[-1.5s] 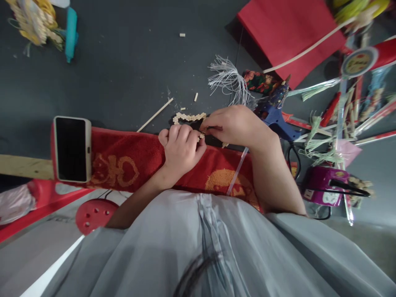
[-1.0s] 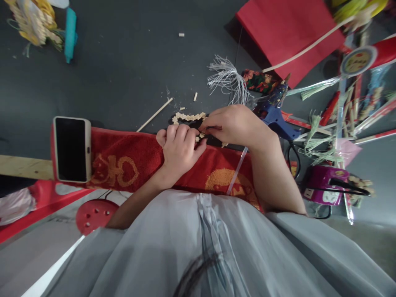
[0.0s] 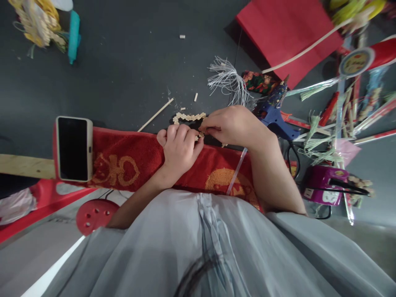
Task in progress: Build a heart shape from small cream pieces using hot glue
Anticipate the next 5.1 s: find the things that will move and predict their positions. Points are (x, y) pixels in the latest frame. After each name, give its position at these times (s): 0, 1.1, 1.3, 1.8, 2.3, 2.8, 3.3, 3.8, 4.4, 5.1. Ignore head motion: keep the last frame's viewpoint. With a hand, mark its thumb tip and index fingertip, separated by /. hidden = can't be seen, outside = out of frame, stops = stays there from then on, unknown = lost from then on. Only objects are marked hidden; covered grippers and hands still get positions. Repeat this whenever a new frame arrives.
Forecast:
blue hot glue gun: (273, 116) (273, 116) (273, 116) (273, 116) (273, 116) (273, 116) (273, 116) (273, 116) (270, 114) (300, 106)
small cream stick bundle: (197, 139) (196, 138) (197, 138) (196, 138) (195, 140) (192, 136) hidden hidden (194, 159) (194, 159)
left hand: (200, 137)/(195, 139) (199, 137)/(195, 138) (199, 137)/(195, 138) (199, 137)/(194, 138) (179, 137)/(179, 131) (148, 138)/(151, 134) (152, 138)/(154, 136) (155, 137)/(158, 135) (163, 140)/(167, 138) (192, 141)/(192, 138)
right hand: (208, 129)/(201, 132) (209, 129)/(201, 132) (208, 128)/(201, 132) (212, 128)/(199, 129) (237, 125)/(232, 129) (205, 145)/(194, 138) (201, 145)/(199, 151) (194, 162)/(192, 159) (271, 128)/(285, 114) (285, 130)/(292, 116)

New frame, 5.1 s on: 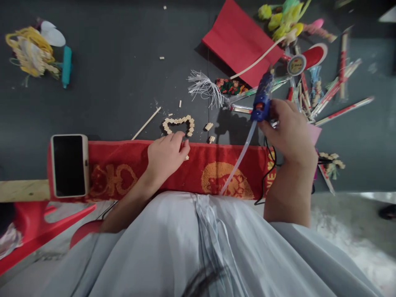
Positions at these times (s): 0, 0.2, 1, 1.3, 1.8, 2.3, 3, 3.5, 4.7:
blue hot glue gun: (263, 101) (282, 96) (242, 132) (222, 152) (211, 158) (210, 156) (213, 157) (239, 134) (235, 113)
left hand: (183, 142)/(182, 140) (188, 140)/(185, 138) (189, 138)/(185, 141) (184, 141)/(182, 142) (183, 141)/(182, 142) (182, 141)/(181, 142) (183, 141)/(181, 143) (193, 138)/(188, 142) (191, 136)/(187, 143)
right hand: (258, 121)/(261, 110) (264, 121)/(266, 106) (232, 143)/(233, 144) (222, 157)/(220, 150) (214, 155)/(220, 156) (212, 156)/(221, 157) (215, 157)/(219, 153) (242, 140)/(247, 132) (200, 127)/(189, 127)

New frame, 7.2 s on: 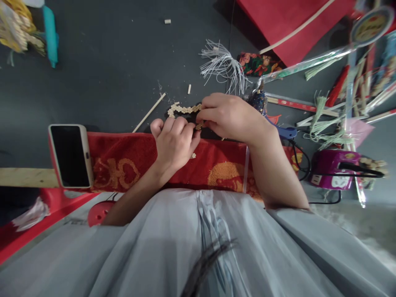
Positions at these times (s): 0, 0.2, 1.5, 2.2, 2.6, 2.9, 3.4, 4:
left hand: (196, 131)/(193, 132) (196, 130)/(193, 132) (196, 129)/(193, 135) (196, 130)/(192, 133) (170, 132)/(176, 129) (158, 133)/(166, 130) (157, 136)/(166, 133) (165, 138)/(175, 138)
right hand: (204, 118)/(201, 125) (204, 118)/(201, 126) (202, 119)/(203, 127) (205, 119)/(201, 125) (224, 116)/(216, 116) (228, 126)/(227, 135) (221, 143)/(220, 149) (209, 151)/(198, 152)

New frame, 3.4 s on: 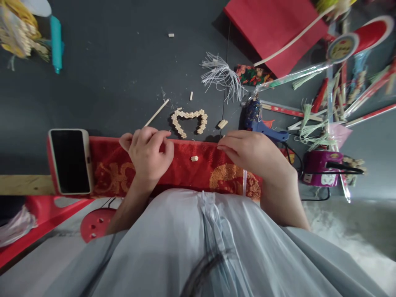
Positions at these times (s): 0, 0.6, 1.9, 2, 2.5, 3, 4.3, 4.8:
small cream stick bundle: (194, 158) (194, 158) (194, 158) (194, 158) (194, 158) (194, 158) (196, 146) (195, 148)
left hand: (161, 140)/(170, 137) (168, 142)/(178, 142) (171, 146)/(182, 145) (172, 147)/(181, 147) (175, 149)/(183, 151) (176, 149)/(183, 152) (192, 150)/(192, 147) (192, 150)/(192, 149)
right hand: (222, 146)/(221, 152) (211, 154)/(200, 155) (204, 150)/(200, 146) (206, 151)/(201, 150) (237, 160)/(226, 160) (235, 139)/(228, 140) (203, 148)/(195, 146) (211, 147)/(202, 148)

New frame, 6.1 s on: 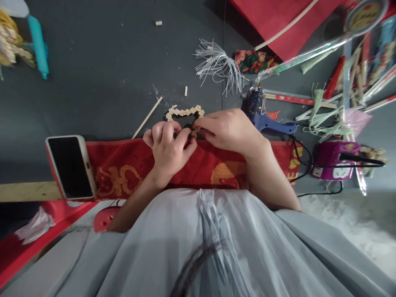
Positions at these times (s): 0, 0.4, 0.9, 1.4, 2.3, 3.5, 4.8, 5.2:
left hand: (188, 138)/(188, 136) (188, 137)/(188, 134) (190, 137)/(189, 135) (191, 138)/(188, 136) (189, 137)/(188, 135) (156, 144)/(169, 126) (160, 148)/(175, 136) (161, 148)/(177, 136)
right hand: (205, 128)/(198, 131) (204, 129)/(197, 129) (205, 129)/(197, 130) (214, 127)/(202, 124) (218, 130)/(202, 107) (222, 141)/(205, 118) (214, 150)/(202, 130) (214, 150)/(202, 130)

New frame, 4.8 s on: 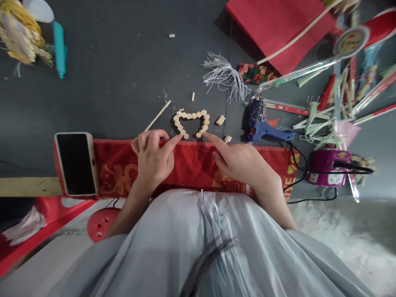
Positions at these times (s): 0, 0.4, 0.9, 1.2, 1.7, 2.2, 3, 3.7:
small cream stick bundle: (199, 135) (199, 135) (199, 135) (199, 135) (199, 135) (198, 134) (191, 129) (196, 136)
right hand: (218, 152)/(206, 133) (217, 152)/(207, 133) (217, 151)/(206, 132) (217, 151)/(206, 133) (218, 151)/(206, 133) (216, 150)/(203, 136) (207, 136)/(198, 131) (199, 134)/(198, 137)

